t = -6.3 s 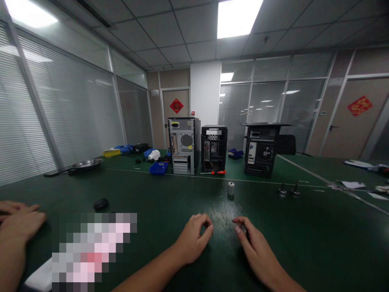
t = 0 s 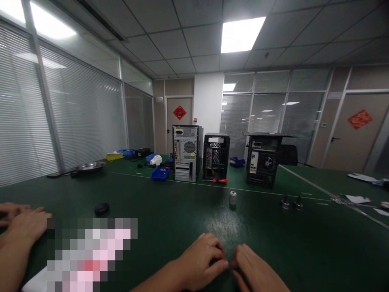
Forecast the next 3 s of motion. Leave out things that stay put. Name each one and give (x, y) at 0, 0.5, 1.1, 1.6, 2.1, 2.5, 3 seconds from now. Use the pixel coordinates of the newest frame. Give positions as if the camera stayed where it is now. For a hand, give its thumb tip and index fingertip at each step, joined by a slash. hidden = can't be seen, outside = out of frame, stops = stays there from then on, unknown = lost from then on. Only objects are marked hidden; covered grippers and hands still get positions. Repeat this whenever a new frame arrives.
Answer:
small gray cylindrical metal part: hidden (236, 273) (241, 264) (245, 257) (238, 273) (240, 277) (239, 276)
small dark gray mating part: hidden hidden hidden (211, 251) (216, 261) stops
left hand: (227, 267)/(228, 270) (231, 280)/(232, 278) (216, 239)/(213, 253) (226, 266)/(222, 256) (226, 272)/(227, 267) (231, 283)/(228, 270) (232, 288)/(228, 275)
right hand: (240, 270)/(233, 270) (235, 278)/(227, 269) (247, 245)/(245, 245) (243, 258)/(238, 257) (240, 278)/(233, 275) (241, 281)/(233, 273) (237, 281)/(232, 273)

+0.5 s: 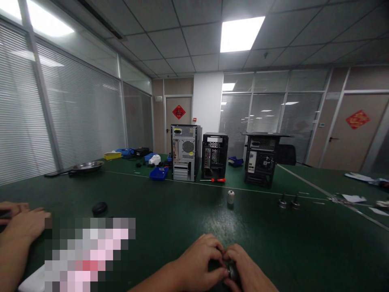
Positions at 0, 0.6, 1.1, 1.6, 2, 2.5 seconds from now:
small gray cylindrical metal part: (232, 271) (237, 262) (241, 255) (234, 271) (236, 275) (235, 274)
small dark gray mating part: hidden hidden (208, 250) (212, 259) stops
left hand: (227, 277)/(228, 276) (213, 238)/(210, 251) (222, 264)/(219, 254) (222, 270)/(223, 265) (227, 280)/(225, 268) (228, 285)/(224, 273)
right hand: (231, 275)/(223, 267) (243, 243)/(241, 243) (239, 256)/(234, 255) (236, 275)/(228, 272) (237, 279)/(229, 271) (233, 279)/(228, 271)

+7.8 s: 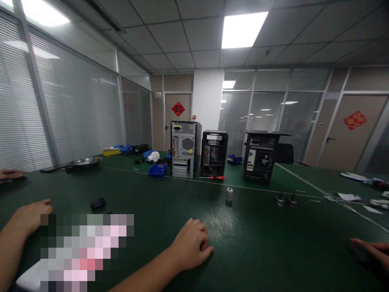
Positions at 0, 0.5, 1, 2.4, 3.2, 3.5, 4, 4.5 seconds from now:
small gray cylindrical metal part: hidden hidden hidden (229, 259) (239, 250) (242, 247) (241, 243) hidden
small dark gray mating part: hidden hidden hidden (211, 254) hidden hidden (199, 232) hidden
left hand: (212, 252)/(203, 252) (212, 252)/(204, 252) (212, 252)/(203, 252) (226, 270)/(221, 262) (201, 231)/(204, 229) (200, 230)/(206, 229) (203, 235)/(208, 231) (225, 263)/(228, 267)

